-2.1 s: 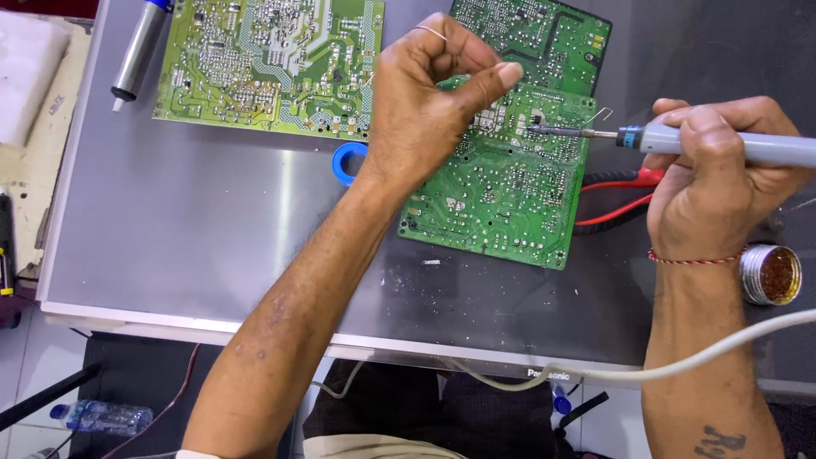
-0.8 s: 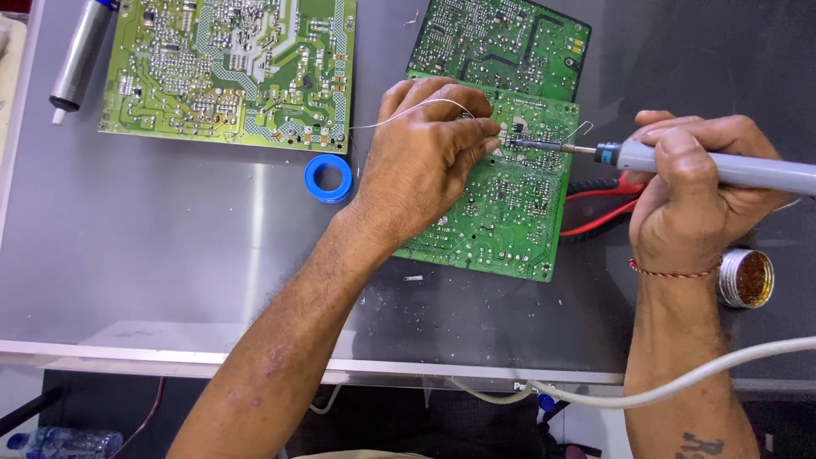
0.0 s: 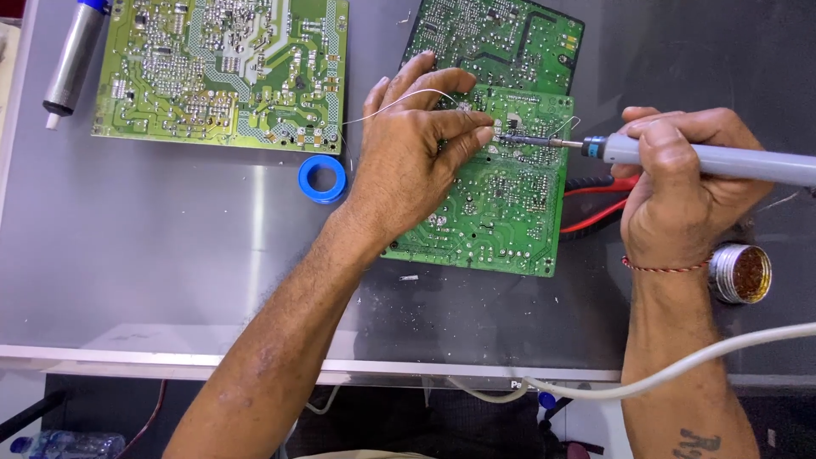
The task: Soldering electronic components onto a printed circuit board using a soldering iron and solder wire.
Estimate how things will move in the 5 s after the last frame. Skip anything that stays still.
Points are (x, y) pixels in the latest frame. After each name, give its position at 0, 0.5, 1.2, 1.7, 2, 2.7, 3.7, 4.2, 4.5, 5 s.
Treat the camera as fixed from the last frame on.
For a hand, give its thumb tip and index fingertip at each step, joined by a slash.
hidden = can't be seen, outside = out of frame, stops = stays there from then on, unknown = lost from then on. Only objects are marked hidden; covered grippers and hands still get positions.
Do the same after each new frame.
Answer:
grey soldering iron: (641, 152) (642, 151) (641, 151) (643, 151) (641, 151) (643, 150) (642, 151) (643, 150) (641, 148) (671, 131)
right hand: (656, 129)/(648, 143) (659, 129)/(649, 145) (657, 129)/(655, 149) (658, 130)/(650, 143) (659, 132)/(650, 142) (661, 131)/(649, 142) (662, 129)/(651, 143) (664, 130)/(655, 143) (660, 128)/(651, 145) (686, 119)/(673, 131)

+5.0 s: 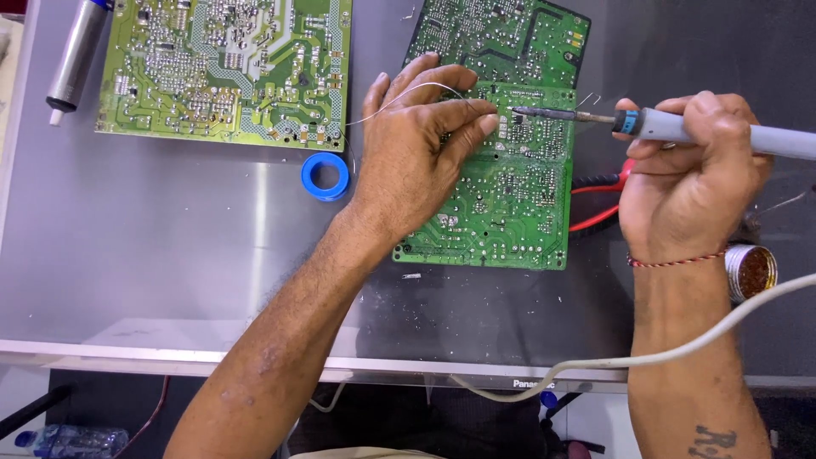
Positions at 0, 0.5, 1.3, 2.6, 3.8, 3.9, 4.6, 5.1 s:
grey soldering iron: (678, 128) (670, 136) (662, 129) (633, 135) (631, 135) (629, 134) (637, 136) (618, 140)
thin solder wire: (418, 85) (393, 55) (397, 50) (383, 37) (378, 32) (374, 24) (382, 31) (368, 30)
left hand: (492, 124)/(493, 114) (437, 62)/(441, 52) (434, 68)/(441, 54) (440, 71)/(429, 78) (438, 66)/(438, 48) (429, 54)/(422, 51) (429, 56)/(442, 64) (418, 58)/(420, 56)
right hand: (694, 115)/(680, 128) (689, 121)/(679, 132) (684, 110)/(676, 126) (647, 116)/(643, 122) (645, 114)/(640, 125) (643, 115)/(638, 124) (660, 116)/(662, 119) (635, 121)/(637, 124)

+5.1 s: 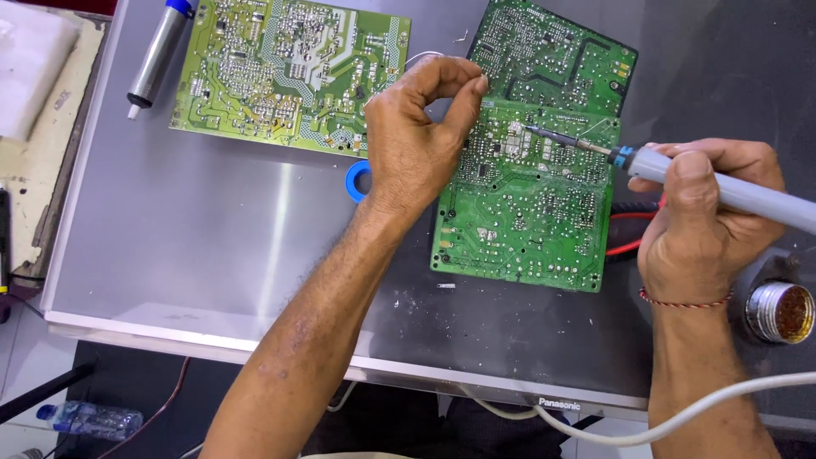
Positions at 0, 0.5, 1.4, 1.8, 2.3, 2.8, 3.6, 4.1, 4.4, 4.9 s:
grey soldering iron: (667, 172) (634, 175) (631, 176) stops
thin solder wire: (435, 54) (439, 73) (446, 79) stops
left hand: (479, 82)/(480, 80) (502, 103)/(487, 108) (502, 110)/(487, 119) stops
right hand: (687, 155)/(686, 158) (634, 169)/(650, 158) (633, 168)/(647, 158) (631, 169)/(646, 158) (632, 166)/(646, 159) (633, 171)/(646, 161) stops

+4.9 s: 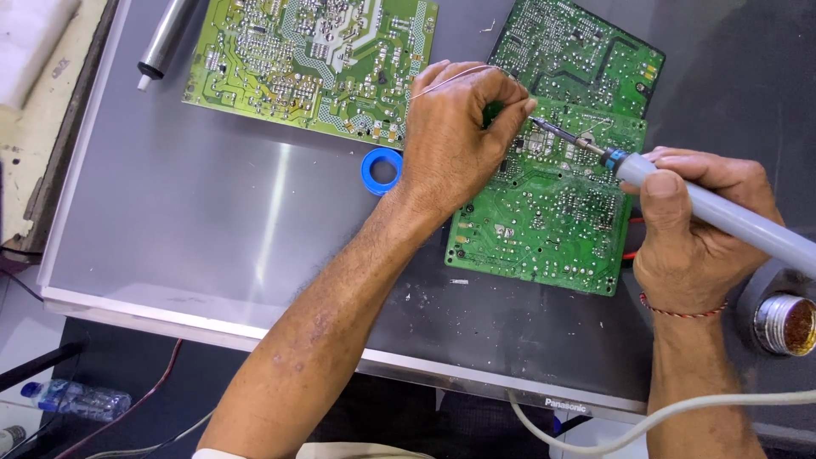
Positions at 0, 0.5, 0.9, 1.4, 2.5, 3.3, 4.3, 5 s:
left hand: (532, 103)/(517, 109) (534, 104)/(519, 108) (534, 105)/(518, 112) (536, 105)/(521, 109) (535, 101)/(520, 109) (532, 98)/(517, 106) (541, 105)/(534, 104) (540, 107)/(535, 101)

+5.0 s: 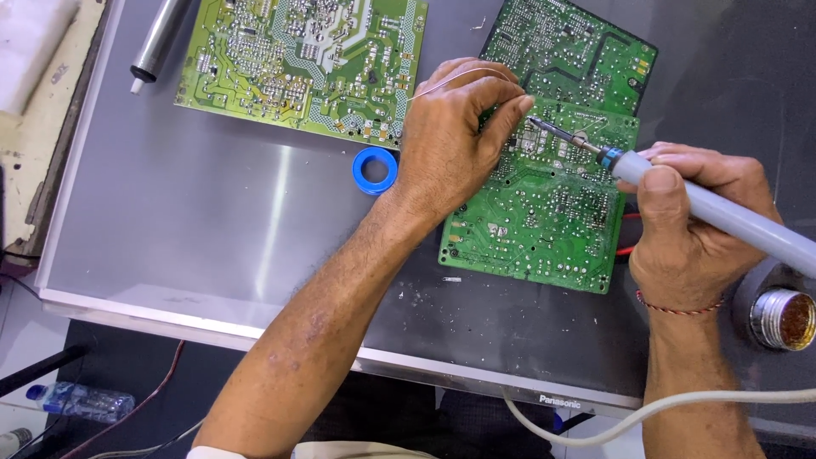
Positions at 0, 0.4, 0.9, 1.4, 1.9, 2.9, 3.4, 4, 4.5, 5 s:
grey soldering iron: (651, 180) (653, 180) (652, 180) (653, 181) (654, 180) (652, 181) (654, 180) (669, 183) (712, 180) (716, 190)
right hand: (658, 173)/(670, 166) (660, 174)/(674, 166) (656, 178)/(673, 167) (659, 177)/(673, 166) (660, 174)/(678, 168) (656, 177)/(671, 169) (658, 176)/(671, 166) (680, 175)/(690, 168) (740, 167)/(738, 176) (733, 175)/(734, 189)

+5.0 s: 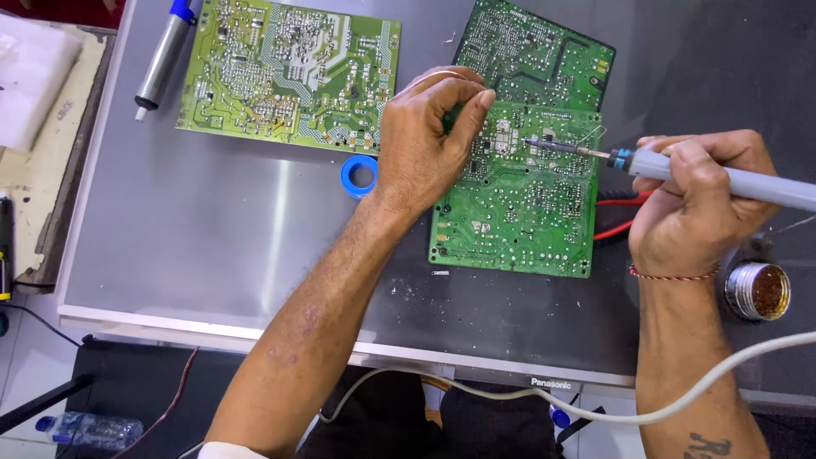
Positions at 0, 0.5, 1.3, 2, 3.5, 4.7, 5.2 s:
grey soldering iron: (671, 170) (669, 166) (657, 185) (657, 172) (659, 185) (614, 208) (612, 210)
thin solder wire: (440, 73) (440, 75) (441, 78) (437, 75) (398, 26) (407, 136) (417, 153)
left hand: (489, 95)/(485, 104) (493, 98)/(489, 102) (498, 103)/(493, 106) (491, 97)/(489, 102) (443, 56)/(430, 27) (451, 184)/(444, 185) (447, 203)/(447, 203)
right hand: (683, 154)/(686, 168) (681, 150)/(671, 152) (677, 141)/(660, 172) (691, 144)/(658, 169) (667, 166)/(672, 172) (622, 197)/(622, 192) (616, 193)/(619, 193)

